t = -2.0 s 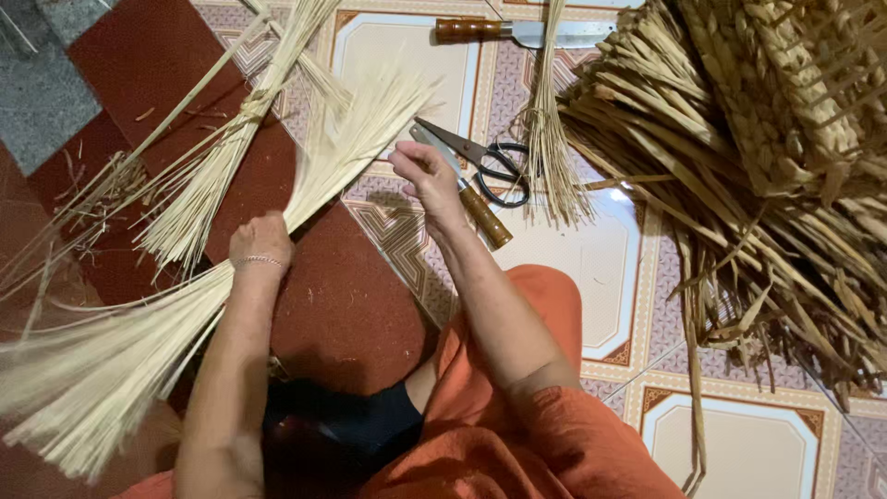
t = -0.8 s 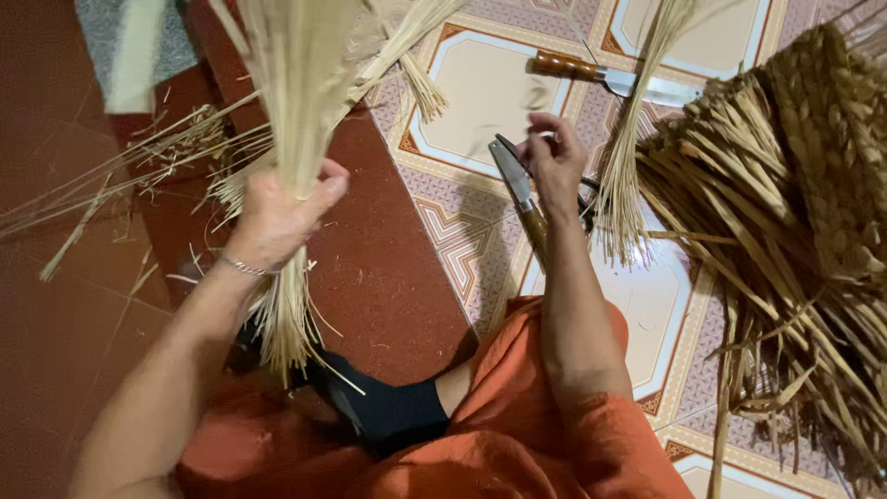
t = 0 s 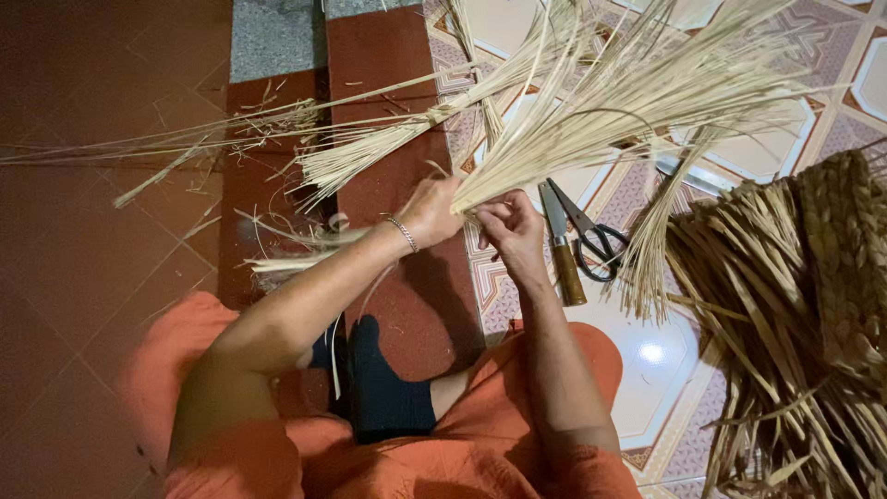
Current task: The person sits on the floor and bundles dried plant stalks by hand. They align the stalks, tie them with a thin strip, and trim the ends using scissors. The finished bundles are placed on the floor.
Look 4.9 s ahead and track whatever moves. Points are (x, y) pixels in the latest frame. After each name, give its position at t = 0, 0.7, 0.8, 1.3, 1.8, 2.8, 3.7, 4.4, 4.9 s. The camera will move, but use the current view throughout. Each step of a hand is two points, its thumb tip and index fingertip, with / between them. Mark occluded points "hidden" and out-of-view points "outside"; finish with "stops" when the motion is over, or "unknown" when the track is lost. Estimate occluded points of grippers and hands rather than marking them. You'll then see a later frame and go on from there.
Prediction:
large bundle of pale stalks: (457, 201) (462, 216) (462, 222) (449, 177) (475, 202) (455, 183) (472, 181) (490, 199) (503, 201)
thin tan tying strip: (468, 208) (458, 203) (456, 208) (450, 185) (471, 202) (451, 190) (465, 196) (485, 193) (491, 181)
left hand: (462, 207)/(465, 190) (457, 232)/(456, 213) (465, 226)/(463, 222) (450, 168)/(447, 169) (469, 183)/(461, 186) (445, 157)/(450, 154) (469, 183)/(477, 174) (474, 167)/(480, 161) (479, 206)/(490, 163)
right hand: (485, 211)/(488, 203) (469, 200)/(479, 202) (464, 207)/(475, 204) (478, 210)/(477, 218) (476, 206)/(481, 177) (461, 215)/(462, 213) (473, 207)/(470, 211) (494, 190)/(498, 171) (503, 187)/(496, 180)

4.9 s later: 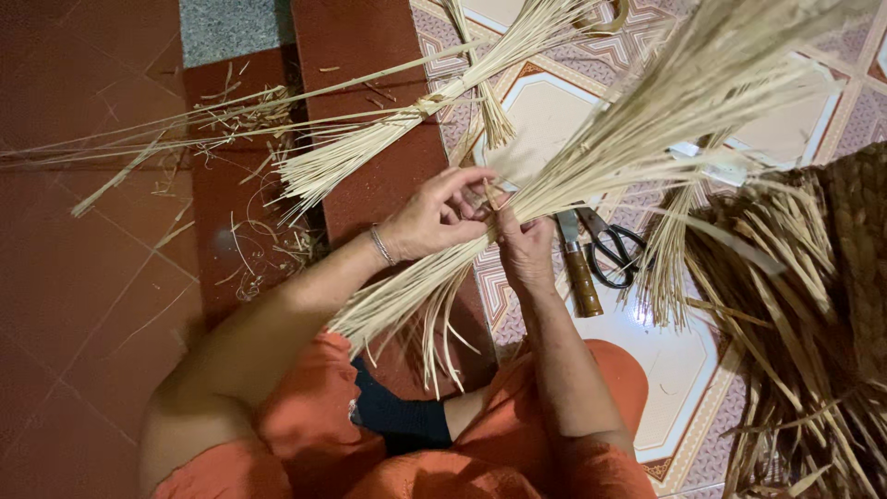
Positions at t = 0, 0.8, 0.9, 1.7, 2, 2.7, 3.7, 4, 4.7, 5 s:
large bundle of pale stalks: (506, 219) (488, 226) (491, 223) (507, 210) (521, 208) (508, 212) (511, 205) (504, 204) (503, 203) (494, 212)
thin tan tying strip: (492, 198) (471, 214) (473, 214) hidden hidden hidden hidden hidden (495, 208) (487, 213)
left hand: (481, 226)/(491, 180) (454, 205)/(444, 205) (451, 203)/(442, 206) (444, 205)/(446, 191) (482, 224)/(522, 199) (469, 214)/(473, 207) (486, 217)/(478, 222) (481, 194)/(476, 202) (477, 212)/(472, 218) (466, 192)/(463, 190)
right hand: (506, 204)/(497, 195) (493, 228)/(476, 205) (496, 225)/(482, 205) (492, 211)/(498, 203) (501, 214)/(509, 195) (496, 210)/(502, 198) (503, 198)/(507, 187) (499, 203)/(499, 201) (513, 204)/(497, 190) (505, 202)/(488, 190)

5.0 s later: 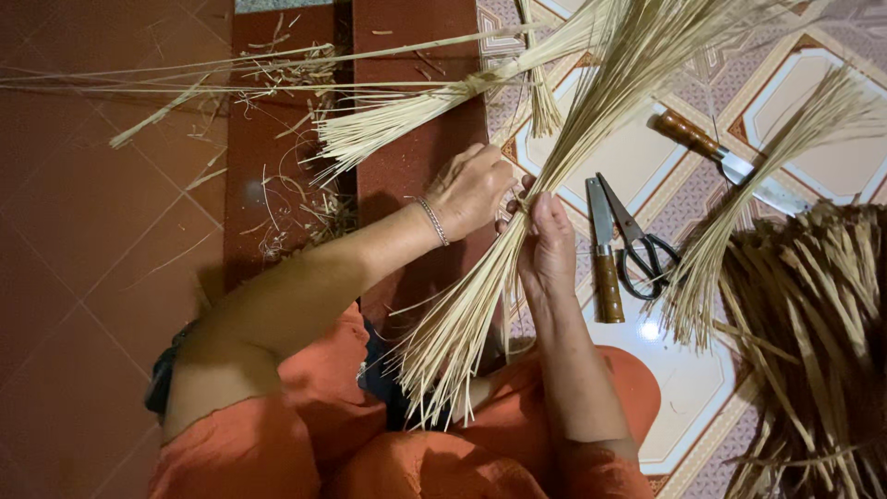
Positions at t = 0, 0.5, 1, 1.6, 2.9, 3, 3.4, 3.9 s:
large bundle of pale stalks: (531, 205) (527, 205) (526, 205) (532, 208) (663, 44) (695, 53) (683, 115) (688, 90)
thin tan tying strip: (523, 205) (522, 208) (521, 207) (529, 210) (664, 45) (695, 55) (680, 121) (685, 96)
left hand: (503, 181)/(501, 178) (510, 211)/(498, 216) (514, 194)/(507, 195) (514, 226)/(504, 225) (592, 183)/(570, 182) (604, 165)/(580, 186) (435, 142)/(391, 92) (396, 131)/(382, 128)
right hand: (544, 196)/(526, 182) (540, 196)/(528, 181) (550, 199)/(525, 179) (552, 196)/(532, 180) (552, 208)/(573, 174) (564, 204)/(564, 185) (586, 198)/(576, 200) (604, 188)/(590, 200)

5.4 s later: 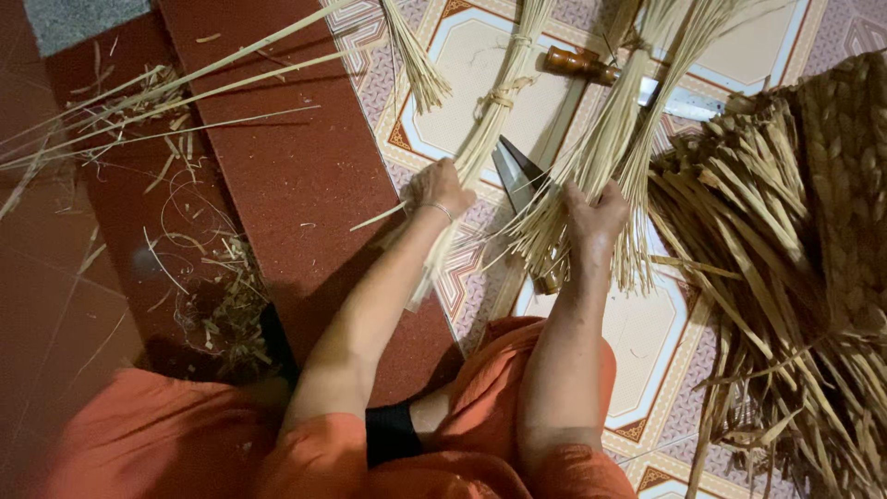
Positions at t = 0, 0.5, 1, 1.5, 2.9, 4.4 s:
large bundle of pale stalks: (639, 53) (605, 135) (605, 135) (605, 135) (605, 135) (623, 101)
double-tied bundle of pale stalks: (499, 100) (489, 129) (474, 136) (392, 168) (472, 201) (587, 121)
thin tan tying strip: (640, 47) (616, 94) stops
left hand: (472, 197)/(453, 169) (457, 236)/(448, 212) (458, 239)/(403, 132) (433, 182)/(389, 108) (397, 280)/(403, 262) (528, 242)/(494, 200)
right hand: (571, 189)/(595, 185) (536, 155)/(551, 139) (493, 54)/(526, 10) unknown

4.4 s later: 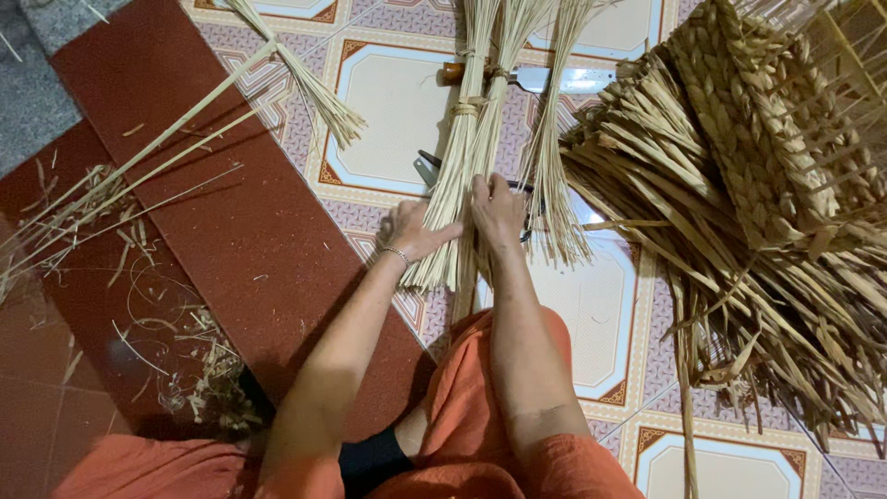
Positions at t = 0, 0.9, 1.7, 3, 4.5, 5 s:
large bundle of pale stalks: (499, 80) (474, 34) (430, 25) stops
double-tied bundle of pale stalks: (467, 108) (445, 42) (397, 32) (403, 21) stops
long single pale strip: (139, 183) (139, 183) (139, 183) (257, 252) (267, 201) (276, 148)
thin tan tying strip: (500, 73) hidden hidden outside outside hidden
left hand: (461, 232)/(423, 202) (453, 125)/(435, 80) (394, 98)/(364, 64) (452, 187)/(453, 181) (345, 176)/(345, 184) (296, 171)/(286, 160)
right hand: (480, 178)/(492, 178) (536, 153)/(534, 141) (510, 161)/(508, 156) (478, 176)/(464, 181) (605, 79)/(589, 79) unknown

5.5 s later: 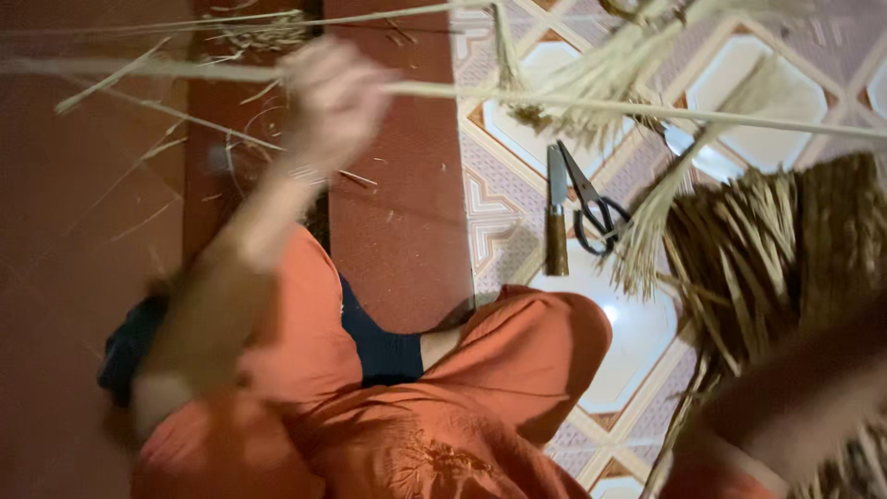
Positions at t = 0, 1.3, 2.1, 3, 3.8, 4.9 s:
slim bundle of thin stalks: (689, 155) (721, 166) (562, 126) (518, 130) (400, 172) (431, 206)
long single pale strip: (409, 89) (424, 193) (369, 198) stops
left hand: (379, 81)/(380, 89) (426, 193)/(425, 194) (497, 208)/(493, 167) (487, 159)/(502, 163) (445, 182)/(460, 180) (465, 215)/(468, 207)
right hand: outside (702, 188)/(710, 183) (545, 140)/(564, 123) (490, 152)/(487, 150) (492, 197)/(484, 170) (600, 163)/(574, 134)

